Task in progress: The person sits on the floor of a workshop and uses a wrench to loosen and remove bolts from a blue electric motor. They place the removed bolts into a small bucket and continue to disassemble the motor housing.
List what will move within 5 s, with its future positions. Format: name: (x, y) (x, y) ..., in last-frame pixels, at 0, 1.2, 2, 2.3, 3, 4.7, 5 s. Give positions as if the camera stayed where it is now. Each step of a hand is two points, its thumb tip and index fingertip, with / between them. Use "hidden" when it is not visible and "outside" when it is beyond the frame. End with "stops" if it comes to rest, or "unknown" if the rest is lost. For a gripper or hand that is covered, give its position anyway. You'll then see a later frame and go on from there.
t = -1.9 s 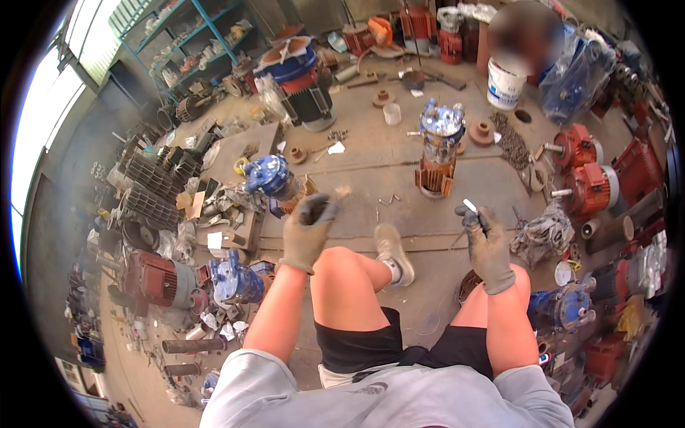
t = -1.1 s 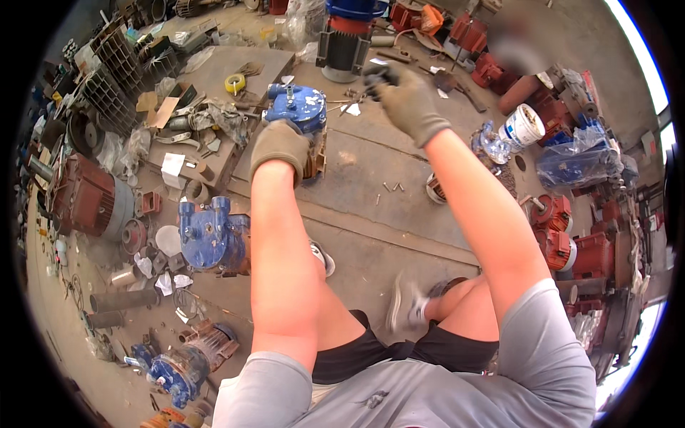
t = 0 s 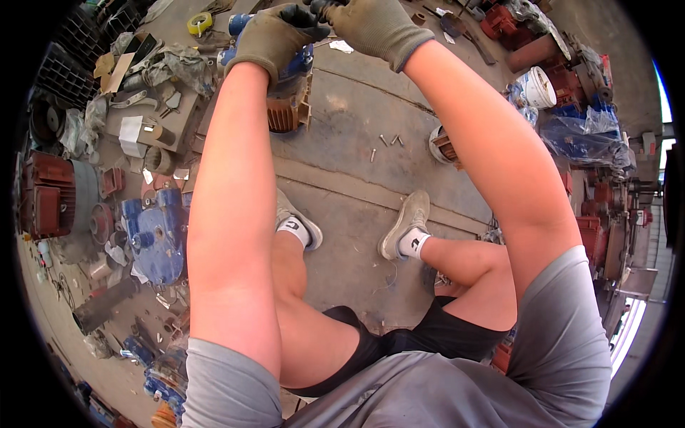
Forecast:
silver L-shaped hex key: hidden hidden (350, 10) (339, 2) outside outside outside
small black metal sleeve: (300, 16) (303, 11) (342, 13) (340, 13) (291, 1) (317, 10) (286, 9)
left hand: (324, 30)/(308, 22) (328, 21)/(318, 16) (338, 30)/(341, 24) (337, 31)/(340, 21) (315, 6)/(307, 1) (336, 18)/(327, 10) (302, 17)/(297, 7)
right hand: (324, 3)/outside outside outside outside outside outside outside

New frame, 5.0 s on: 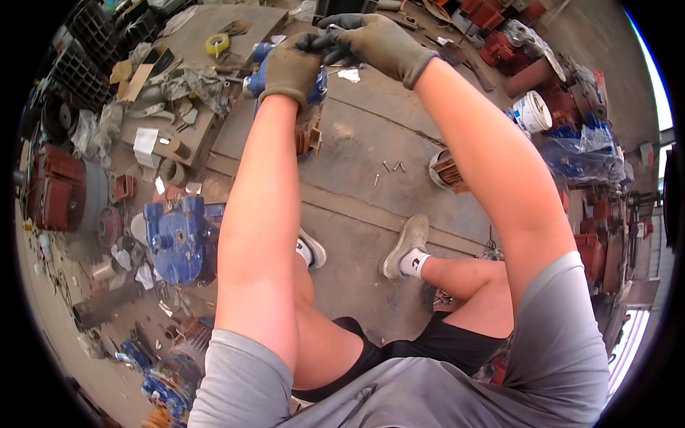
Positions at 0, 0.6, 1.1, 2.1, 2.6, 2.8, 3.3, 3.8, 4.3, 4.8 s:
silver L-shaped hex key: (333, 28) (341, 37) (347, 45) (156, 269) (161, 271) (173, 278) (161, 282) (166, 290) (168, 288) (171, 313)
small black metal sleeve: (310, 44) (327, 50) (331, 55) (164, 281) (166, 282) (174, 283) (163, 290) (166, 291) (169, 281) (177, 289)
left hand: (324, 53)/(320, 43) (351, 62)/(339, 58) (353, 64)/(340, 57) (178, 279)/(170, 276) (182, 279)/(173, 275) (189, 282)/(180, 273) (178, 280)/(170, 272) (183, 279)/(176, 271) (189, 282)/(181, 274) (188, 283)/(183, 272)
right hand: (334, 32)/(321, 27) (342, 33)/(364, 30) (352, 49)/(344, 34) (169, 289)/(154, 269) (176, 288)/(159, 274) (182, 293)/(168, 278) (166, 302)/(165, 280) (169, 312)/(165, 286) (176, 302)/(170, 283) (193, 327)/(166, 297)

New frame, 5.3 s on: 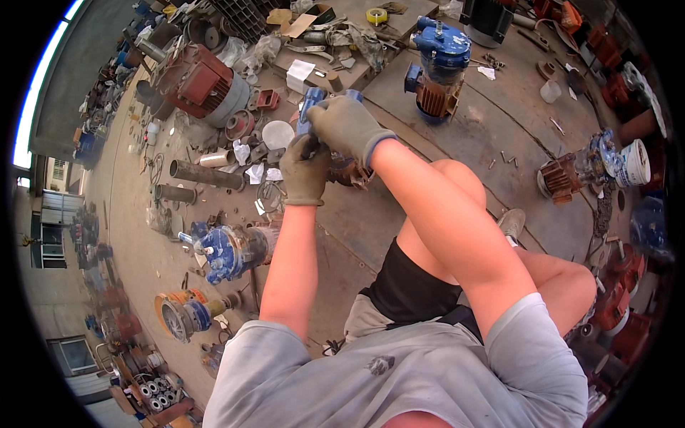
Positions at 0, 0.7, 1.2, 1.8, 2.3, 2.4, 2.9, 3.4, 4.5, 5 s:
silver L-shaped hex key: hidden hidden (321, 122) hidden hidden hidden (308, 129) (321, 128) (317, 146) hidden
small black metal sleeve: (310, 147) (318, 150) (308, 143) (311, 149) (305, 153) (303, 150) (296, 146) (301, 147) (298, 148) (290, 144)
left hand: (323, 145)/(322, 136) (329, 148)/(326, 143) (322, 143)/(319, 133) (322, 150)/(320, 143) (324, 150)/(320, 145) (321, 147)/(317, 142) (319, 142)/(311, 138) (320, 148)/(317, 141) (333, 166)/(302, 136) (318, 160)/(297, 128)
right hand: (314, 123)/(319, 124) (311, 127)/(318, 128) (316, 125)/(316, 113) (314, 130)/(322, 125) (308, 132)/(320, 130) (312, 128)/(320, 128) (305, 139)/(318, 128) (310, 145)/(316, 124) (311, 140)/(320, 122) (307, 133)/(308, 116)

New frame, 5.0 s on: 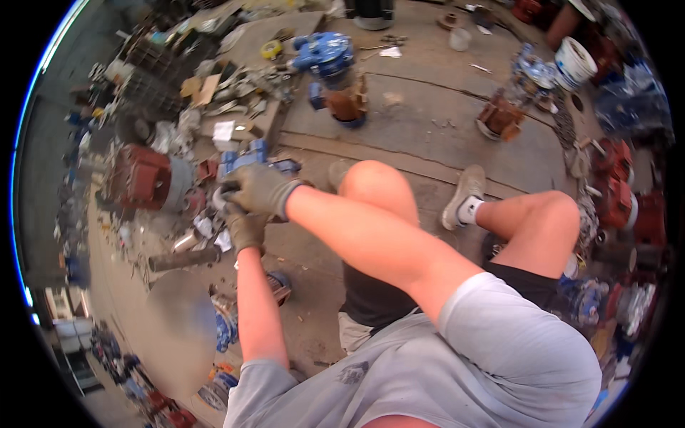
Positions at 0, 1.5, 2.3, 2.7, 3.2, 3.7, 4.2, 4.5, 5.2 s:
silver L-shaped hex key: hidden (442, 126) (577, 173) (584, 352) (469, 355) hidden hidden hidden hidden
rusty bowl of bolts: hidden (526, 252) (526, 252) (526, 252) (526, 252) (489, 270) (488, 319) (492, 318) (401, 391)
small steel bolt: hidden hidden hidden (583, 188) (564, 179) hidden hidden hidden hidden
left hand: (263, 209)/(233, 190) (438, 123)/(434, 128) (560, 147)/(568, 165) (583, 174)/(581, 188) (559, 165)/(557, 172) (484, 134)/(476, 159) (547, 157)/(532, 175) (552, 153)/(540, 175) (532, 155)/(512, 168)
right hand: (228, 198)/(225, 183) (436, 128)/(441, 130) (575, 176)/(578, 175) (573, 356)/(582, 353) (465, 353)/(464, 352) (476, 295)/(477, 296) (469, 337)/(467, 339) (477, 340)/(475, 341) (391, 411)/(383, 414)

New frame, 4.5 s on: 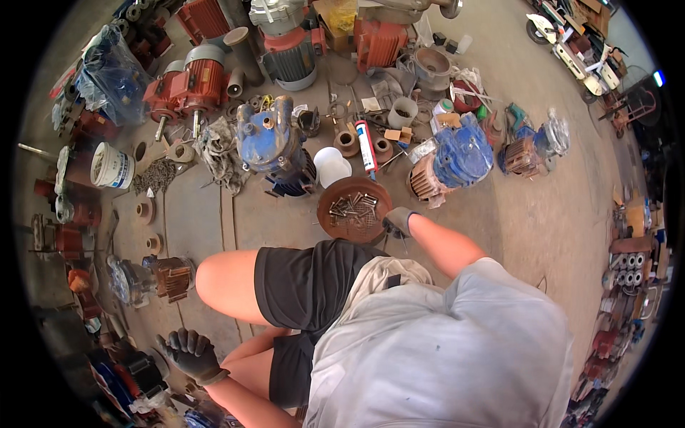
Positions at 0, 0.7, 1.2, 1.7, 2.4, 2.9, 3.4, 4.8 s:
silver L-shaped hex key: hidden hidden hidden hidden hidden (521, 252) (604, 196) (507, 150)
small black metal sleeve: hidden hidden hidden hidden hidden hidden (441, 125) (420, 147)
rusty bowl of bolts: (354, 211) (473, 257) (486, 261) stops
left hand: (159, 335)/(177, 349) (174, 319)/(192, 336) (276, 259)/(279, 268) (375, 240)/(367, 247) (438, 245)/(421, 241) (435, 208)/(402, 209) (436, 94)/(447, 104) (442, 152)/(428, 148)
right hand: (382, 220)/(383, 225) (495, 266)/(499, 274) (422, 260)/(414, 268) (409, 257)/(405, 266) (510, 305)/(503, 309) (525, 234)/(521, 228) (598, 186)/(597, 175) (503, 167)/(503, 149)

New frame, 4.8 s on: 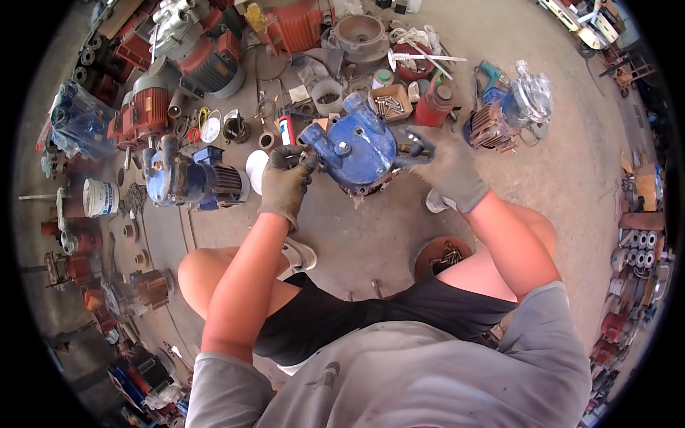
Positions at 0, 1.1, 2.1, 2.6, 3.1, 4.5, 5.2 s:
silver L-shaped hex key: (413, 138) (362, 189) (334, 108) (336, 222) (423, 94) (599, 194) hidden
small black metal sleeve: (287, 157) (348, 193) (315, 162) (335, 211) (314, 126) hidden hidden
left hand: (316, 156)/(303, 153) (375, 201)/(364, 181) (328, 166)/(318, 162) (333, 189)/(346, 177) (340, 127)/(330, 117) (336, 111)/(328, 108) (312, 103)/(311, 108)
right hand: (406, 163)/(408, 136) (372, 212)/(363, 182) (339, 117)/(336, 102) (351, 221)/(340, 197) (412, 114)/(414, 105) (589, 172)/(582, 161) (446, 194)/(449, 191)

